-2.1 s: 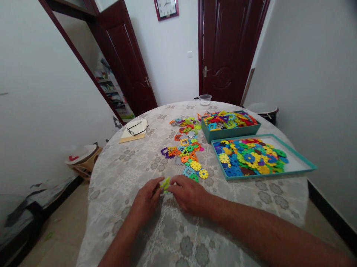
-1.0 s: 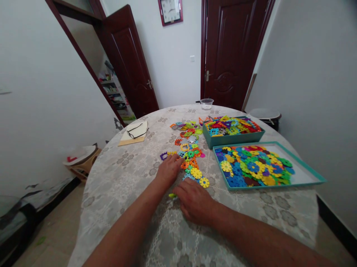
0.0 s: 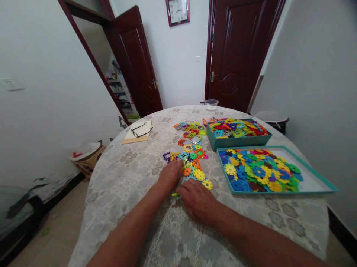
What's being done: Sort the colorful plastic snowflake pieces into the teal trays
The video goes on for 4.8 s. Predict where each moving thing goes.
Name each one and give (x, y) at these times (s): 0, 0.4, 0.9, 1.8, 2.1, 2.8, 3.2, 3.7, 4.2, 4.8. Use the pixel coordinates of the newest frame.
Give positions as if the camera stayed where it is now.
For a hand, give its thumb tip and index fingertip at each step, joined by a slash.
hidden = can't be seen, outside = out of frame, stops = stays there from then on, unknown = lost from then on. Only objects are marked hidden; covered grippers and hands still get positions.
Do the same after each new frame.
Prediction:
lime green plastic piece stack: (175, 195) (175, 196) (180, 185) (180, 192) (182, 185) (178, 189) (187, 170) (215, 109) hidden hidden
orange plastic piece: (178, 161) (178, 161) (178, 161) (175, 166) (174, 171) (169, 187) hidden hidden hidden hidden
left hand: (180, 169)/(182, 168) (183, 170)/(185, 166) (174, 180)/(175, 180) (172, 171)/(171, 170) (170, 176)/(170, 175) (172, 191)/(171, 192) (172, 194)/(175, 192) (171, 195)/(175, 196) (172, 195)/(176, 195) (173, 191)/(176, 187)
right hand: (185, 200)/(177, 194) (185, 201)/(176, 196) (190, 193)/(180, 185) (190, 198)/(183, 194) (192, 192)/(182, 185) (187, 196)/(176, 185) (193, 177)/(185, 166) (219, 111)/(217, 105) (211, 132)/(208, 131) (198, 182)/(195, 177)

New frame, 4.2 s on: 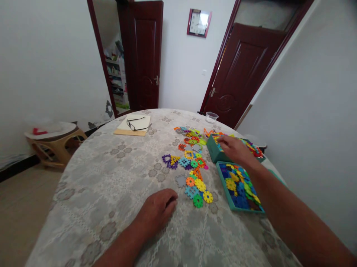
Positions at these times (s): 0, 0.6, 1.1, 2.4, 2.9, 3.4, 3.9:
orange square piece: (196, 174) (196, 174) (199, 176) (176, 192) (176, 193) (178, 194) (186, 187)
amber lattice piece: (174, 160) (174, 160) (174, 160) (174, 160) (174, 163) (177, 191) hidden
left hand: (173, 204)/(176, 204) (174, 200)/(177, 195) (175, 200)/(179, 194) (170, 196)/(171, 195) (172, 196)/(172, 197) (172, 198)/(176, 188) (176, 198)/(177, 192)
right hand: (220, 145)/(215, 143) (200, 193)/(197, 188) (198, 182)/(198, 179) (180, 165)/(175, 156) (176, 164)/(172, 160) (183, 195)/(179, 194) (190, 191)/(185, 187)

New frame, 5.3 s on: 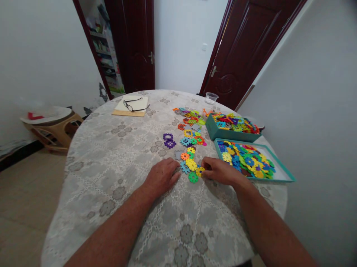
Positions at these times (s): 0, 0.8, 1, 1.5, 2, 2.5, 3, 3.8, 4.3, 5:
yellow snowflake disc: (201, 171) (199, 175) (200, 178) (194, 179) (193, 180) hidden hidden hidden hidden hidden
yellow snowflake disc: (191, 165) (191, 165) (191, 165) (191, 165) (191, 165) (191, 165) (190, 161) (183, 166) (180, 169) (180, 170)
left hand: (179, 173)/(179, 169) (188, 185)/(187, 179) (188, 184)/(186, 177) (186, 183)/(186, 178) (187, 183)/(186, 178) (182, 176)/(184, 173) (180, 174)/(185, 170) (180, 169)/(182, 169) (176, 171)/(181, 168) (175, 172)/(181, 171)
right hand: (204, 174)/(203, 171) (203, 178)/(199, 175) (204, 182)/(197, 178) (196, 183)/(191, 178) (195, 183)/(192, 177) (252, 149)/(251, 144) (189, 166)/(190, 158) (189, 165)/(186, 160) (187, 161)/(182, 157) (188, 162)/(186, 160)

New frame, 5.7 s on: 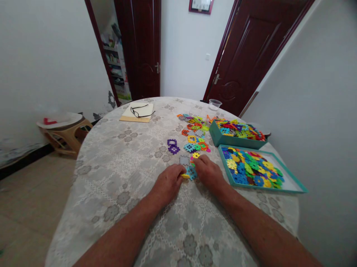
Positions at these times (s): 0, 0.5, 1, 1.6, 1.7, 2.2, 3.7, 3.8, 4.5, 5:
green snowflake disc: hidden (195, 163) (196, 163) (187, 172) (185, 174) hidden hidden hidden hidden hidden
yellow snowflake disc: (196, 155) (196, 155) (196, 155) (196, 155) (196, 155) (198, 156) (186, 174) hidden hidden hidden
right hand: (195, 166)/(192, 166) (198, 166)/(193, 162) (197, 167)/(197, 163) (191, 174)/(189, 178) (190, 174)/(188, 177) (198, 162)/(198, 158) (189, 181)/(184, 176) (187, 184)/(181, 174) (254, 154)/(252, 149) (191, 176)/(196, 171)

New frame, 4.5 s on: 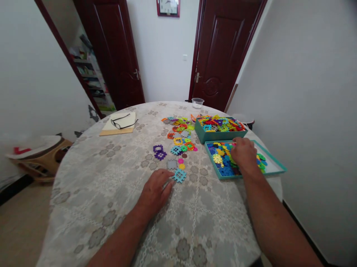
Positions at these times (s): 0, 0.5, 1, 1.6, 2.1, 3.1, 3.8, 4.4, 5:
light blue lattice square: (180, 176) (179, 175) (171, 177) (168, 175) (168, 174) (166, 176) (165, 176) stops
light blue lattice square: (176, 150) (176, 150) (176, 150) (176, 150) (176, 150) (175, 156) (168, 173) hidden hidden
purple lattice square: hidden hidden hidden hidden hidden hidden (173, 157) (176, 152) (163, 172)
left hand: (171, 183)/(175, 177) (171, 186)/(175, 180) (169, 182)/(170, 174) (165, 180)/(166, 174) (165, 181)/(164, 167) (164, 179)/(165, 177) (163, 179)/(165, 175) (163, 179)/(165, 176) (161, 180)/(164, 171)
right hand: (236, 146)/(233, 141) (179, 180)/(184, 174) (178, 183)/(174, 172) (175, 166)/(175, 166) (175, 164)/(174, 166) (178, 159)/(177, 158) (173, 168)/(171, 170) (181, 156)/(180, 158) (169, 169)/(168, 171)

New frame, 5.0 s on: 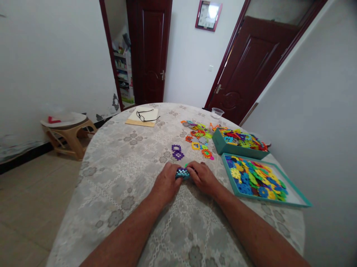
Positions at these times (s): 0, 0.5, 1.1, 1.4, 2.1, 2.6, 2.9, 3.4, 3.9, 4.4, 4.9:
light blue lattice square: (182, 174) (183, 173) (200, 153) (232, 131) (231, 137) stops
purple square frame: (176, 148) (176, 148) (176, 148) (176, 148) (176, 148) (175, 152) (179, 160) (182, 171) (184, 171) (196, 174) (196, 174)
purple square piece: (178, 155) (178, 155) (178, 155) (178, 155) (178, 155) (177, 155) (181, 165) (180, 172) (182, 172) (182, 175) (183, 175)
left hand: (179, 178)/(183, 170) (178, 179)/(183, 166) (177, 177)/(181, 165) (177, 177)/(181, 167) (178, 177)/(182, 171) (174, 172)/(176, 166) (175, 164)/(172, 158) (178, 175)/(183, 169) (178, 175)/(180, 171) (182, 177)/(183, 176) (183, 177)/(186, 176)
right hand: (189, 169)/(187, 171) (191, 167)/(189, 171) (203, 156)/(202, 149) (232, 133)/(234, 128) (204, 151)/(201, 147) (174, 159)/(177, 153) (176, 169)/(176, 163) (182, 178)/(178, 170) (188, 174)/(181, 174) (206, 159)/(204, 154) (206, 160)/(205, 158)

